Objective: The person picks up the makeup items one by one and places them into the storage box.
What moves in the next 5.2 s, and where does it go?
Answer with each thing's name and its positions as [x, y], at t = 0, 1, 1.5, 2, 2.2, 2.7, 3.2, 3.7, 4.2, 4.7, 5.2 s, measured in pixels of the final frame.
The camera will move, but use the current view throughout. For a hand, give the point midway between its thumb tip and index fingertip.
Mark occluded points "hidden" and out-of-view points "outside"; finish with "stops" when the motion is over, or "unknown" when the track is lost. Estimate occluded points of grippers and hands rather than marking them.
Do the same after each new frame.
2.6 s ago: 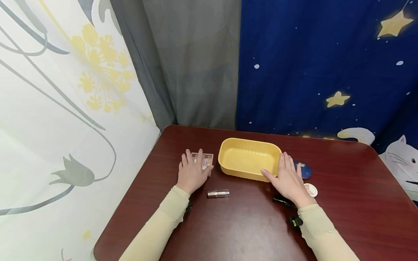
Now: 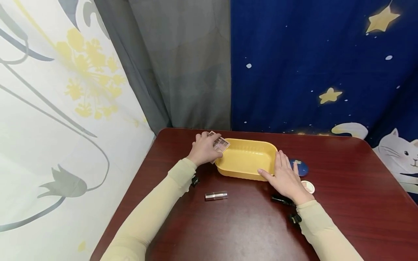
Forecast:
eyeshadow palette: [219, 143] [238, 161] [237, 163] [236, 164] [236, 164] [237, 165] [237, 164] [236, 163] stops
left hand: [217, 145] [237, 161] [237, 165] [236, 165] [237, 166] [238, 166] [239, 166] [240, 161] [233, 162] [228, 176] [224, 188]

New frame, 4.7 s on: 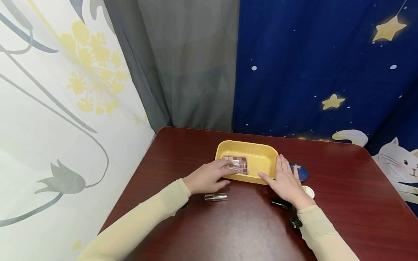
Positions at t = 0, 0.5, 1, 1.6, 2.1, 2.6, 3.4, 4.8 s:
silver lipstick tube: [216, 196] [216, 196] [220, 196] [221, 196] [222, 195] [223, 186] [234, 157] hidden
left hand: [230, 178] [225, 189] [221, 196] [217, 200] [218, 199] [220, 188] [233, 161] [235, 154]

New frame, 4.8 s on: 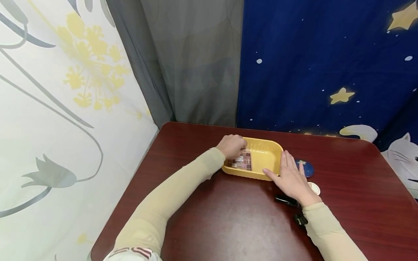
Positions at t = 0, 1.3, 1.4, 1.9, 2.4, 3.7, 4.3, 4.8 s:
left hand: [239, 150] [236, 149] [236, 149] [235, 148] [234, 150] [237, 144] [234, 152] [231, 155]

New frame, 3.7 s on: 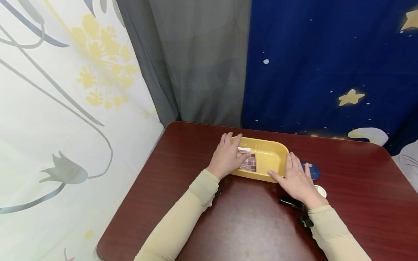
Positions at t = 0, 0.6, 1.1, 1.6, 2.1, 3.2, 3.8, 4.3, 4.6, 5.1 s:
small round white jar: [321, 191] [321, 191] [321, 191] [321, 191] [321, 191] [321, 191] [321, 191] [314, 189] [316, 190] [313, 184]
left hand: [242, 145] [239, 153] [236, 156] unknown

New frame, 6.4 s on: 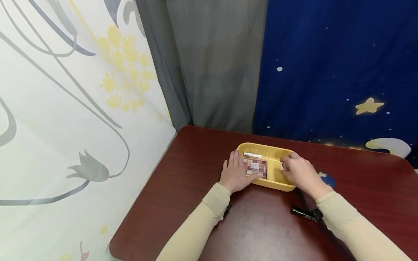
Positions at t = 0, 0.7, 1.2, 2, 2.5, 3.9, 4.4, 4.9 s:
round blue compact: [327, 180] [327, 180] [327, 180] [327, 180] [327, 180] [327, 180] [327, 180] [316, 178]
right hand: [278, 167] [278, 168] [278, 164] [278, 163] [287, 159] [301, 172] [303, 184] [307, 183]

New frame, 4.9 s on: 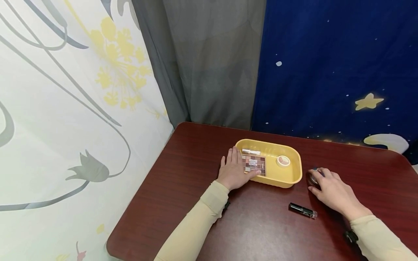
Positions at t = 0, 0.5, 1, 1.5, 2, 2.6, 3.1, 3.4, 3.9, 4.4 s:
round blue compact: [316, 175] [316, 176] [317, 176] [318, 176] [318, 176] [316, 169] [309, 165] [304, 161] [295, 161] [288, 159]
right hand: [306, 181] [309, 177] [308, 177] [309, 178] [309, 176] [308, 169] [302, 165] [298, 163] [288, 162] [282, 162]

